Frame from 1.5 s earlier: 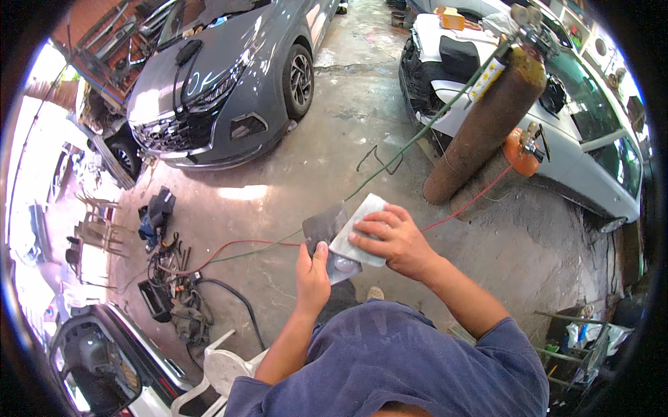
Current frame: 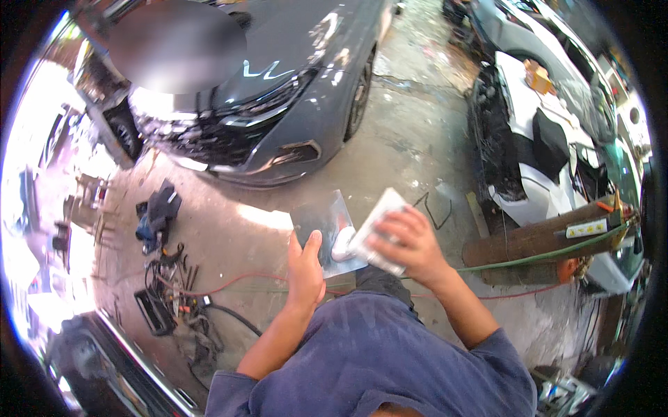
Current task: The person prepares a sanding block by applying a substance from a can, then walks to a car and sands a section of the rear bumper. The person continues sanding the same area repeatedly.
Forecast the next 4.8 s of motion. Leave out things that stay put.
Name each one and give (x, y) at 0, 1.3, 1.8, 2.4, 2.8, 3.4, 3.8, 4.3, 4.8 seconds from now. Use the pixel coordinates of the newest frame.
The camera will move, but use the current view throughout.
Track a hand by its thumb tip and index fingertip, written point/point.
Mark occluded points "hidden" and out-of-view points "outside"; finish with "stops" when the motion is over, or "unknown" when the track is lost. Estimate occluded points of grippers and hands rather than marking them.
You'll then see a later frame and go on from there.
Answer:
metal spreader plate with a blob of pink filler: (328, 236) (478, 104) (462, 54) (460, 32) (468, 14) (454, 13) (445, 2) (452, 4) (460, 1)
thin silver metal spreader: (383, 231) (501, 116) (495, 66) (472, 40) (484, 31) (472, 37) (467, 26) (473, 19) outside
left hand: (315, 234)/(314, 218) (477, 101)/(477, 101) (460, 49)/(459, 49) (459, 30)/(458, 32) (468, 13)/(467, 14) (450, 9)/(450, 10) outside/(444, 1) outside/(450, 3) outside/(458, 0)
right hand: (391, 251)/(372, 241) (496, 131)/(499, 109) (491, 76)/(483, 61) (474, 47)/(468, 39) (487, 37)/(481, 30) (479, 44)/(470, 32) (469, 30)/(467, 25) (474, 21)/(473, 18) outside

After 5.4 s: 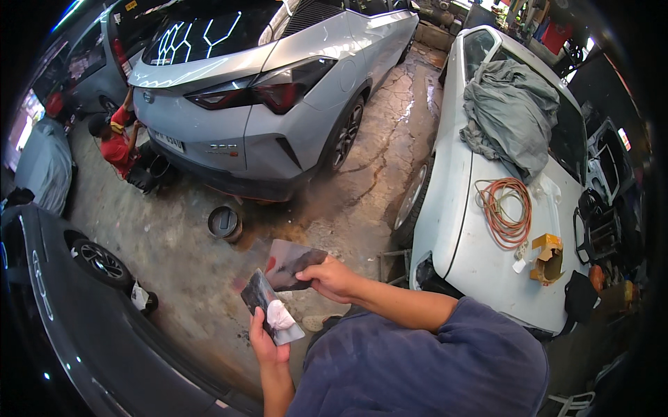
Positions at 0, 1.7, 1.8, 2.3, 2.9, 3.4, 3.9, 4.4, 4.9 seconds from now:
metal spreader plate with a blob of pink filler: (271, 308) (171, 182) (170, 182) (155, 211) (142, 244) (140, 249) (147, 251) (145, 244) (136, 227)
thin silver metal spreader: (293, 265) (155, 179) (153, 179) (134, 202) (122, 235) (120, 241) (126, 243) (125, 237) (112, 221)
left hand: (254, 310)/(264, 300) (163, 190)/(164, 187) (163, 188)/(164, 185) (146, 217)/(147, 217) (132, 248)/(131, 253) (131, 253)/(130, 260) (139, 254)/(138, 262) (137, 248)/(136, 255) (124, 230)/(124, 235)
right hand: (302, 277)/(287, 262) (161, 163)/(153, 177) (160, 164)/(153, 178) (152, 21)/(135, 28) (127, 36)/(117, 34) (126, 37)/(118, 38) (126, 36)/(119, 39) (123, 39)/(118, 43) (121, 42)/(117, 48)

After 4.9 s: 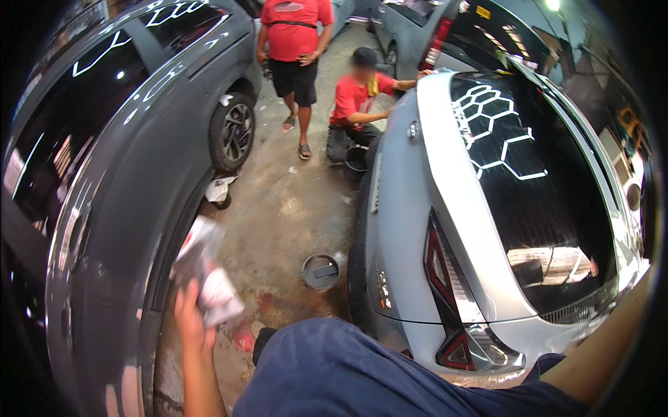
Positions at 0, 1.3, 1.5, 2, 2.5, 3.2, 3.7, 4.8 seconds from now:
metal spreader plate with a blob of pink filler: (209, 288) (224, 334) (221, 346) (241, 385) outside (281, 416) outside outside
thin silver metal spreader: (201, 241) (213, 303) (206, 313) (218, 354) (256, 402) (298, 359) outside outside
left hand: (192, 281)/(195, 268) (213, 336)/(213, 325) (209, 351)/(209, 340) (231, 392)/(228, 380) outside outside/(269, 414) outside outside
right hand: (483, 105)/(459, 85) (579, 236)/(537, 215) (432, 270)/(400, 290) (310, 327)/(304, 310) (283, 380)/(273, 362) (310, 370)/(295, 356) outside outside

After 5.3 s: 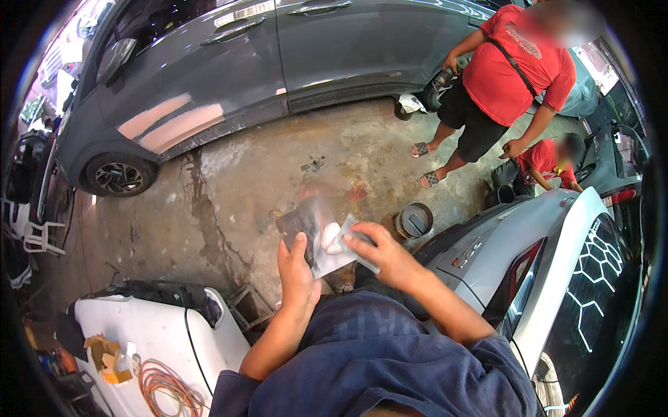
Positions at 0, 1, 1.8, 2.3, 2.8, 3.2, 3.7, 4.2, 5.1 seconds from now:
metal spreader plate with a blob of pink filler: (317, 237) (317, 213) (305, 224) (319, 209) (304, 205) (306, 219) (329, 226) (304, 202) (320, 234)
thin silver metal spreader: (360, 245) (359, 255) (378, 218) (361, 238) (362, 247) (381, 231) (372, 233) (369, 246) (379, 217)
left hand: (303, 233)/(302, 222) (312, 217)/(308, 205) (291, 222)/(286, 206) (312, 215)/(312, 206) (296, 217)/(298, 207) (295, 224)/(285, 202) (325, 230)/(320, 206) (292, 210)/(288, 193) (309, 231)/(309, 217)
right hand: (367, 263)/(344, 245) (367, 278)/(340, 272) (382, 245)/(356, 236) (360, 264)/(340, 253) (362, 270)/(346, 261) (385, 249)/(363, 245) (374, 256)/(358, 249) (375, 275)/(351, 271) (387, 245)/(367, 237)

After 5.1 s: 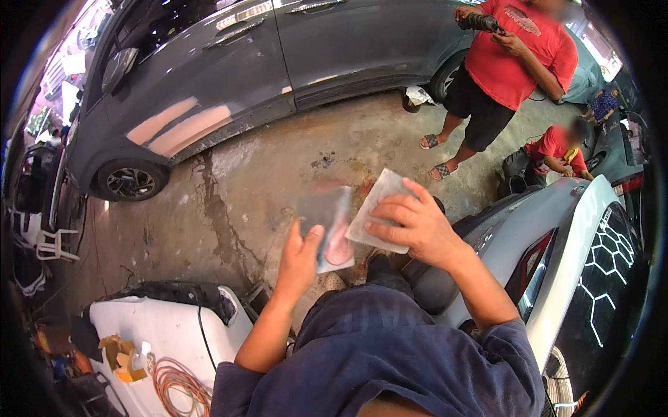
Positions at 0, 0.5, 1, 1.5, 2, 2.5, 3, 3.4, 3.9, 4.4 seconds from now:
metal spreader plate with a blob of pink filler: (327, 228) (301, 204) (318, 227) (336, 236) (308, 203) (309, 216) (331, 223) (323, 209) (313, 212) (314, 241)
thin silver metal spreader: (384, 211) (363, 245) (376, 220) (373, 218) (367, 250) (367, 226) (371, 214) (365, 251) (362, 257) (358, 244)
left hand: (315, 225)/(315, 212) (301, 214)/(294, 199) (301, 230)/(299, 215) (329, 234)/(331, 221) (298, 208)/(297, 194) (301, 219)/(296, 204) (326, 225)/(327, 208) (317, 214)/(314, 203) (307, 228)/(308, 215) (302, 242)/(301, 232)
right hand: (393, 238)/(373, 230) (373, 268)/(350, 261) (386, 235)/(361, 230) (389, 242)/(365, 233) (375, 277)/(349, 271) (380, 244)/(358, 235) (385, 244)/(361, 231) (369, 278)/(350, 271) (366, 284)/(341, 279) (370, 266)/(341, 249)

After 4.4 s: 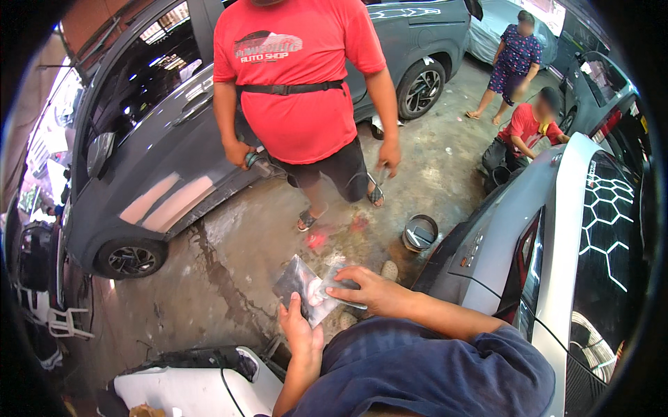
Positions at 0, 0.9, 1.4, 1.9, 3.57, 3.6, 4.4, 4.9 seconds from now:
metal spreader plate with a blob of pink filler: (306, 291) (328, 304) (358, 312) (340, 321) (310, 284) (310, 283) (303, 258) (293, 272)
thin silver metal spreader: (344, 286) (376, 268) (383, 265) (374, 285) (354, 303) (352, 297) (341, 285) (338, 288)
left hand: (295, 294)/(293, 286) (312, 304)/(314, 291) (344, 311)/(350, 295) (325, 320)/(329, 300) (306, 283)/(305, 272) (306, 283)/(304, 272) (299, 263)/(297, 255) (287, 272)/(287, 261)
right hand: (362, 301)/(328, 294) (379, 257)/(370, 238) (381, 249)/(373, 240) (367, 275)/(362, 264) (367, 305)/(344, 298) (367, 303)/(342, 295) (358, 303)/(333, 302) (350, 303)/(324, 293)

